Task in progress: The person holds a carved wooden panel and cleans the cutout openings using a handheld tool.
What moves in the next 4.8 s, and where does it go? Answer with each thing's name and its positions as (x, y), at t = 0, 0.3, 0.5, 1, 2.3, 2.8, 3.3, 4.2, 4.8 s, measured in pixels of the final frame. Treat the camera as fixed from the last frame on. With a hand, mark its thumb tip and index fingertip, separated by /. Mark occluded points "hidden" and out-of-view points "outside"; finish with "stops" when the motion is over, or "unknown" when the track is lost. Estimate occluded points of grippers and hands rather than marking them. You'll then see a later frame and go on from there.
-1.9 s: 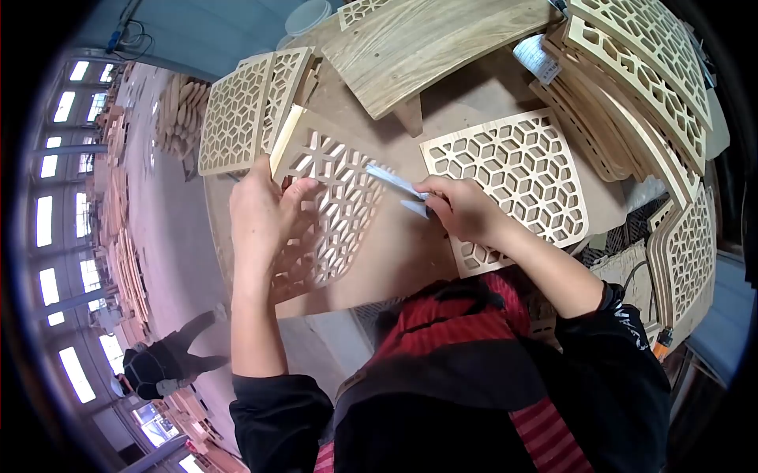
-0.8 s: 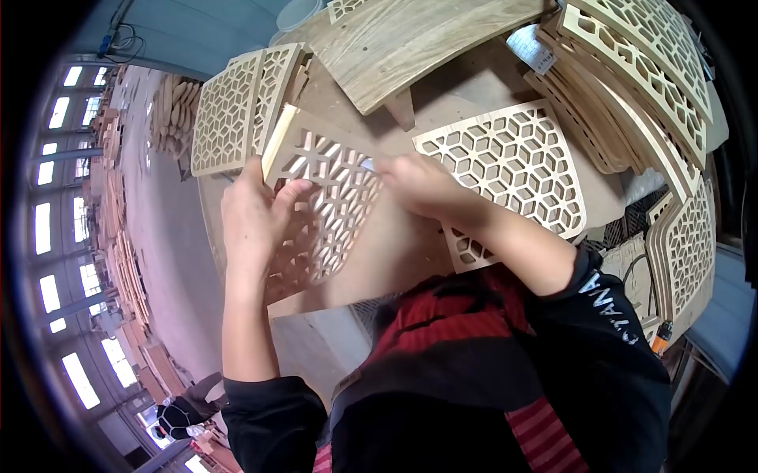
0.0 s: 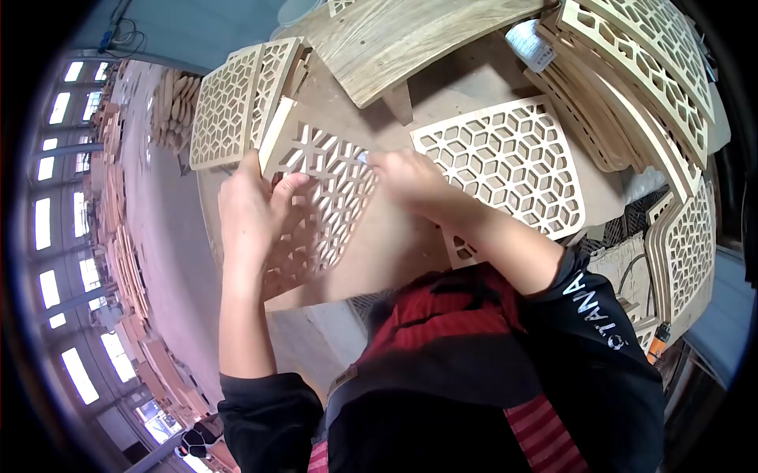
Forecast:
carved wooden lattice panel: (313, 199) (315, 197) (311, 198) (316, 194) (326, 201) (329, 203) (294, 217) (286, 239) (285, 239)
flat metal hand file: (370, 160) (393, 170) (379, 162) (389, 168) (399, 178) (403, 181) (424, 210) (358, 203) (340, 199)
left hand: (305, 177)/(274, 178) (308, 177)/(274, 177) (295, 170)/(268, 171) (300, 175)/(283, 167) (313, 183)/(284, 179) (314, 184)/(286, 184) (263, 182)/(248, 179) (262, 184)/(249, 135) (270, 186)/(256, 147)
right hand: (384, 169)/(378, 169) (409, 181)/(401, 178) (394, 171)/(386, 169) (398, 177)/(395, 176) (421, 190)/(413, 190) (427, 197)/(418, 196) (445, 224)/(435, 212) (374, 213)/(375, 210) (346, 204)/(348, 200)

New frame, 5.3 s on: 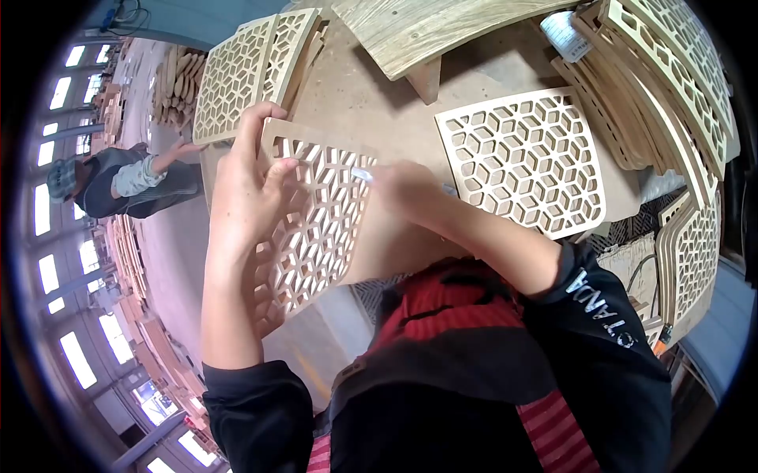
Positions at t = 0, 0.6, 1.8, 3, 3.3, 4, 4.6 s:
carved wooden lattice panel: (308, 220) (310, 217) (319, 217) (313, 213) (315, 211) (312, 209) (311, 205)
flat metal hand file: (368, 176) (389, 188) (385, 187) (373, 178) (384, 181) (394, 182) (377, 173)
left hand: (290, 162)/(277, 115) (296, 161)/(283, 113) (284, 166)/(280, 117) (284, 161)/(278, 114) (279, 162)/(280, 113) (276, 160)/(274, 113) (285, 144)/(271, 102)
right hand: (379, 179)/(377, 185) (406, 195)/(404, 196) (400, 194)/(402, 196) (386, 183)/(387, 184) (401, 188)/(399, 188) (415, 190)/(414, 189) (390, 179)/(393, 182)

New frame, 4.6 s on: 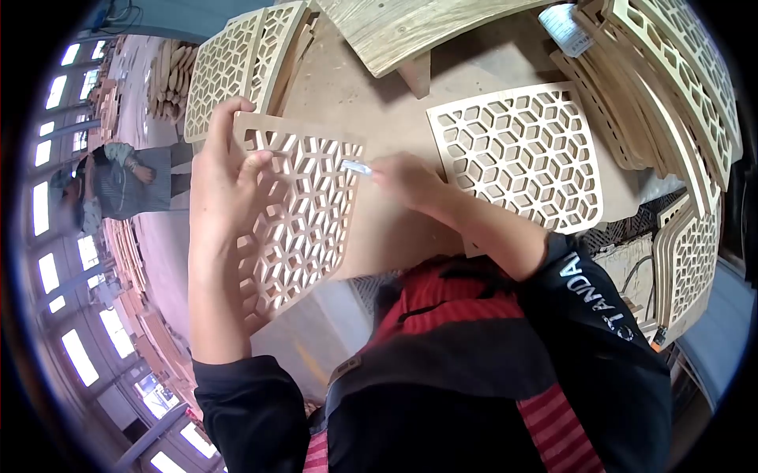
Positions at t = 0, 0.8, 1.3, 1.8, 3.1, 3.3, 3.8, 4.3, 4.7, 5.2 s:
carved wooden lattice panel: (294, 210) (289, 207) (287, 203) (287, 201) (285, 195) (282, 196) (274, 195) (252, 200) (264, 183) (253, 175)
flat metal hand file: (366, 170) (362, 164) (376, 166) (375, 163) (412, 191) (383, 185) (379, 177) (350, 180) (335, 167) (334, 174)
left hand: (266, 149)/(250, 106) (260, 147)/(245, 105) (257, 148)/(243, 103) (259, 143)/(245, 99) (249, 137)/(237, 95) (241, 138)/(228, 98) (234, 138)/(226, 102) (247, 144)/(227, 82) (253, 170)/(224, 155) (237, 157)/(218, 140)
right hand: (379, 177)/(383, 179) (372, 168)/(370, 167) (394, 171)/(394, 171) (392, 170)/(392, 170) (440, 202)/(435, 195) (408, 196)/(408, 188) (401, 192)/(402, 183) (360, 186)/(364, 189) (338, 171)/(348, 189) (344, 180)/(356, 199)

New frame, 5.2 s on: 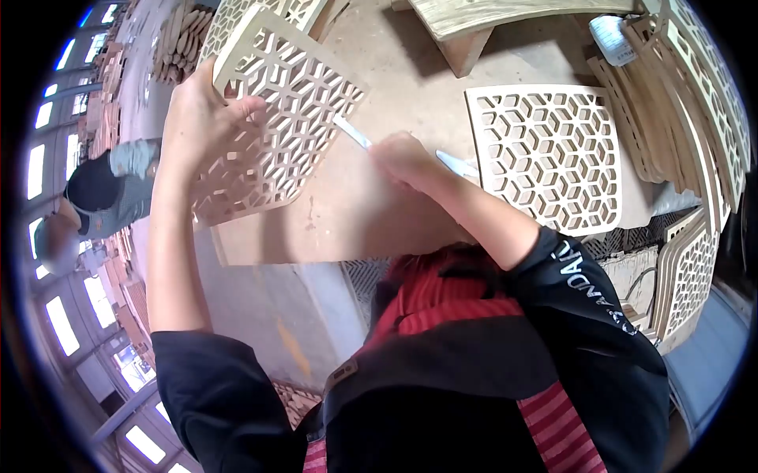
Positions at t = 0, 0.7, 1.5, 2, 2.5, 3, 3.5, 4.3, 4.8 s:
carved wooden lattice panel: (275, 121) (278, 113) (291, 128) (299, 128) (308, 150) (330, 183) (336, 184) (343, 194) (345, 202)
flat metal hand file: (360, 138) (380, 151) (374, 152) (375, 143) (400, 163) (427, 200) (416, 192) (417, 196) hidden
left hand: (260, 96)/(240, 74) (264, 92)/(248, 63) (279, 105)/(258, 77) (288, 113)/(266, 83) (297, 127)/(271, 104) (307, 167)/(273, 149) (312, 169)/(278, 149) (322, 181)/(283, 166) (326, 188)/(284, 177)
right hand: (370, 147)/(380, 169) (394, 167)/(403, 190) (374, 157)/(383, 179) (373, 149)/(385, 172) (392, 167)/(399, 190) (422, 198)/(437, 225) (419, 208)/(414, 215) (416, 194)/(426, 220) (411, 199)/(428, 222)

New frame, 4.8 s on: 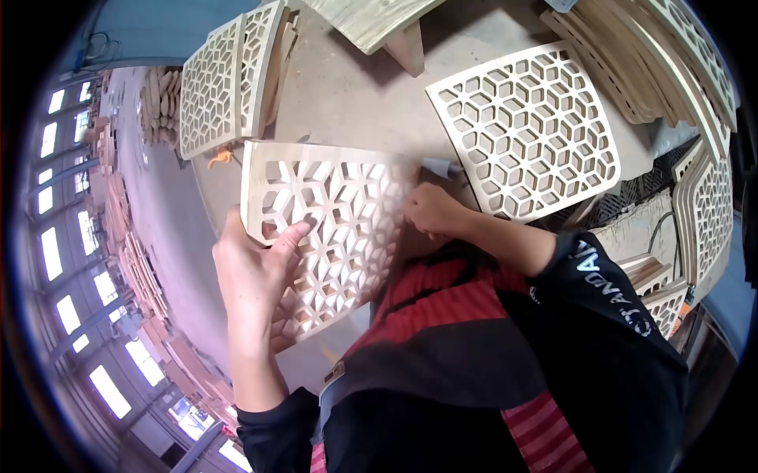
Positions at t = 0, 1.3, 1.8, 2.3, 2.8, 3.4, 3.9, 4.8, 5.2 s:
carved wooden lattice panel: (324, 232) (266, 208) (262, 205) (262, 206) (253, 215) (244, 218) (245, 219) (256, 212) (256, 213)
flat metal hand file: hidden (407, 195) (375, 168) (344, 206) (321, 207) (325, 208) (319, 202) (335, 206) (331, 208)
left hand: (303, 224)/(268, 223) (232, 191)/(212, 178) (237, 193)/(212, 185) (234, 193)/(211, 186) (240, 199)/(210, 195) (242, 203)/(208, 201) (244, 202)/(210, 202) (242, 199)/(218, 194) (243, 199)/(215, 192)
right hand: (395, 209)/(419, 226) (430, 215)/(439, 218) (400, 185)/(402, 181) (373, 217)/(370, 209) (333, 215)/(335, 209) (345, 221)/(338, 210) (326, 208)/(322, 193) (362, 224)/(352, 202) (352, 221)/(347, 206)

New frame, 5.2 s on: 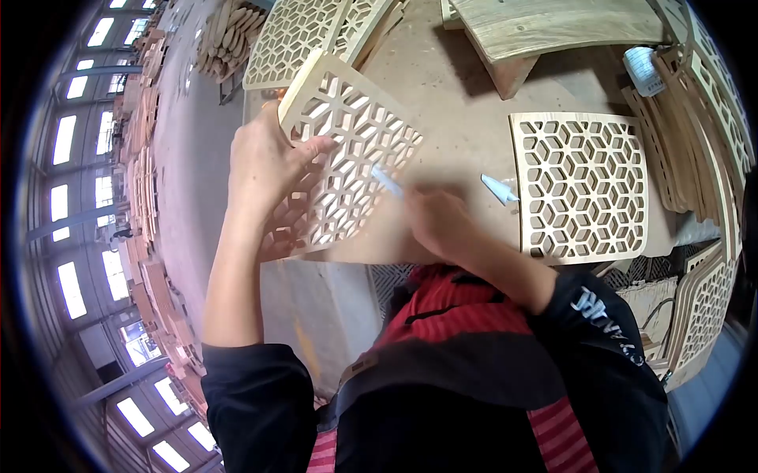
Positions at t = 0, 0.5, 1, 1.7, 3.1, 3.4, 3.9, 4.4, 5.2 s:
flat metal hand file: (393, 187) (399, 192) (393, 179) (425, 210) (375, 178) (389, 186) (381, 177) stops
left hand: (328, 141)/(297, 122) (331, 141)/(301, 124) (332, 143)/(303, 124) (322, 128)/(298, 117) (325, 136)/(305, 106) (324, 138)/(306, 109) stops
right hand: (410, 206)/(408, 191) (419, 214)/(417, 205) (406, 196)/(403, 181) (454, 237)/(450, 213) (394, 194)/(385, 182) (401, 208)/(412, 203) (398, 195)/(387, 176) (394, 195)/(394, 187) (392, 189)/(386, 181)

